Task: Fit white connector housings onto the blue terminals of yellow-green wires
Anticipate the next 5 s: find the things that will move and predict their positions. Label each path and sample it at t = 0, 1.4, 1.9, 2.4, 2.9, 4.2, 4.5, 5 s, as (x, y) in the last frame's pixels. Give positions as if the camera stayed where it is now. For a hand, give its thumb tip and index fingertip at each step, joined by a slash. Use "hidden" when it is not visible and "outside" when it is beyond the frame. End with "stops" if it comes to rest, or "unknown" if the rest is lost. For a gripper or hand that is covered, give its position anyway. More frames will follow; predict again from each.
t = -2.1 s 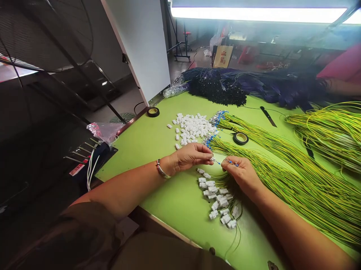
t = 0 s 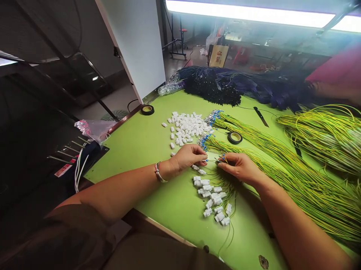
white connector housing: (206, 160) (194, 173) stops
white connector housing: hidden hidden hidden (207, 155) (209, 157) (210, 159) (211, 160) (200, 170)
left hand: (211, 158)/(206, 156) (197, 166)/(198, 170) (189, 156)/(190, 159) (210, 153)/(206, 154) (210, 159)/(208, 154) (215, 162)/(207, 161) (212, 163)/(207, 162) (191, 147)/(192, 149)
right hand: (218, 165)/(219, 167) (213, 160)/(214, 168) (216, 159)/(216, 163) (216, 158)/(219, 168) (214, 161)/(220, 171) (212, 160)/(218, 170) (214, 159)/(216, 169) (218, 159)/(213, 151)

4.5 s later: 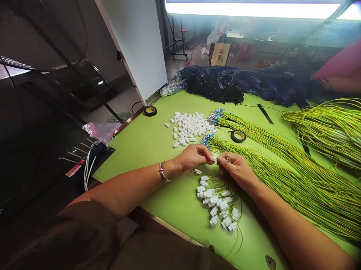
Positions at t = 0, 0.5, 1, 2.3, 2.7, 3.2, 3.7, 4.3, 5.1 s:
small bunch of yellow-green wires with blue terminals: (227, 159) (224, 153) (225, 156) (224, 158) (221, 159) (220, 160) (222, 153) (224, 156) (222, 159)
white connector housing: (214, 159) (203, 169) (203, 169) (203, 169) (203, 169) (203, 169) hidden hidden hidden
white connector housing: hidden hidden hidden (214, 156) (215, 158) (215, 161) (209, 173) stops
white connector housing: hidden hidden hidden hidden hidden hidden hidden (200, 145) (213, 157)
left hand: (216, 162)/(210, 161) (194, 146)/(195, 148) (181, 140)/(181, 142) (216, 160)/(215, 155) (215, 161)/(213, 157) (214, 162)/(214, 160) (207, 161)/(210, 164) (200, 148)/(204, 147) (215, 158)/(214, 155)
right hand: (217, 158)/(220, 168) (222, 158)/(216, 150) (220, 157)/(223, 157) (220, 161)/(222, 169) (217, 161)/(224, 170) (216, 163)/(220, 172) (222, 156)/(216, 153) (220, 157)/(225, 162) (219, 163)/(222, 169)

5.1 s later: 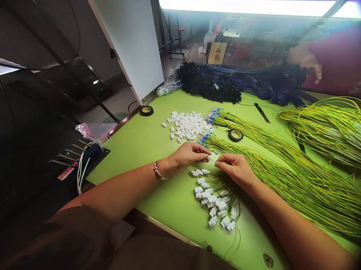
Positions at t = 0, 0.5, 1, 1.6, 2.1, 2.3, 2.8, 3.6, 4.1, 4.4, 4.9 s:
small bunch of yellow-green wires with blue terminals: (219, 159) (217, 159) (218, 159) (220, 155) (216, 159) (215, 161) (215, 162) (212, 162) hidden hidden hidden
white connector housing: (210, 157) (212, 159) (213, 161) (210, 178) (210, 178) (210, 178) (210, 178) (210, 178) hidden hidden hidden
white connector housing: hidden hidden hidden hidden (183, 136) (201, 150) (206, 157) (208, 160) (210, 178) stops
left hand: (212, 158)/(211, 155) (214, 161)/(210, 157) (213, 163)/(211, 160) (200, 158)/(202, 161) (184, 142)/(189, 139) (204, 149)/(204, 148) (210, 155)/(207, 158) (214, 158)/(207, 160) (210, 165)/(206, 167) (204, 146)/(204, 151) (201, 143)/(205, 144)
right hand: (217, 163)/(220, 169) (215, 163)/(218, 168) (214, 163)/(219, 168) (218, 159)/(215, 158) (212, 160)/(214, 166) (213, 162)/(214, 168) (213, 164)/(214, 169) (211, 164)/(212, 172) (216, 157)/(213, 147) (211, 162)/(211, 156) (218, 154)/(218, 156)

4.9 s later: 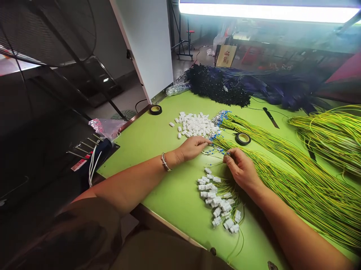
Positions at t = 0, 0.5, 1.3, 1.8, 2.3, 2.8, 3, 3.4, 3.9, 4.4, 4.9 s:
small bunch of yellow-green wires with blue terminals: (222, 153) (215, 159) (223, 155) (234, 159) (234, 162) (233, 162) (232, 163) (226, 165) (232, 156) (222, 159) (225, 157)
white connector housing: hidden hidden hidden (211, 153) (212, 154) (216, 158) (217, 158) (219, 162) (210, 170) stops
left hand: (208, 144)/(212, 145) (208, 162)/(206, 160) (182, 135)/(182, 136) (216, 150)/(215, 153) (216, 151)/(216, 151) (219, 156)/(218, 154) (220, 157)/(217, 156) (222, 162)/(218, 161) (222, 172)/(219, 170) (196, 139)/(200, 138) (206, 142)/(207, 140)
right hand: (225, 156)/(225, 158) (216, 165)/(216, 164) (222, 158)/(221, 155) (227, 160)/(229, 164) (224, 161)/(224, 166) (225, 164)/(225, 168) (223, 164)/(224, 169) (218, 168)/(219, 172) (223, 160)/(226, 168) (223, 164)/(223, 162) (223, 160)/(225, 161)

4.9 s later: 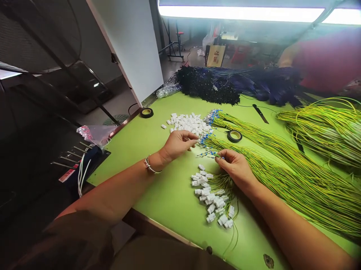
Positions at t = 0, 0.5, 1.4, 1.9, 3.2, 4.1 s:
white connector housing: (197, 141) (208, 156) (208, 156) (207, 157) (203, 169) (203, 169)
left hand: (197, 142)/(198, 140) (210, 157)/(209, 151) (210, 159)/(207, 154) (208, 160)/(207, 156) (182, 138)/(185, 139) (209, 154)/(206, 153)

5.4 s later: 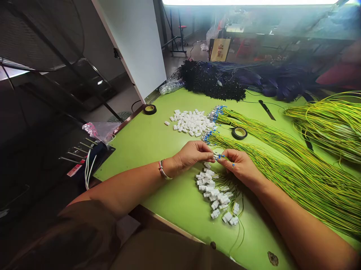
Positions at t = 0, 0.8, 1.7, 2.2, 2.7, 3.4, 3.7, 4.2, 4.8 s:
white connector housing: (214, 157) (214, 157) (208, 167) (208, 167) hidden hidden hidden hidden hidden
white connector housing: hidden hidden hidden (205, 144) (211, 152) (215, 156) stops
left hand: (219, 156)/(212, 154) (218, 155)/(211, 153) (191, 136)/(192, 139) (210, 143)/(206, 146) (212, 150)/(212, 149) (218, 156)/(212, 154) stops
right hand: (217, 160)/(223, 165) (215, 160)/(219, 164) (223, 153)/(226, 156) (222, 155)/(226, 160) (220, 157)/(222, 164) (219, 159)/(226, 167) (218, 157)/(227, 165) (219, 157)/(224, 162) (217, 159)/(221, 164)

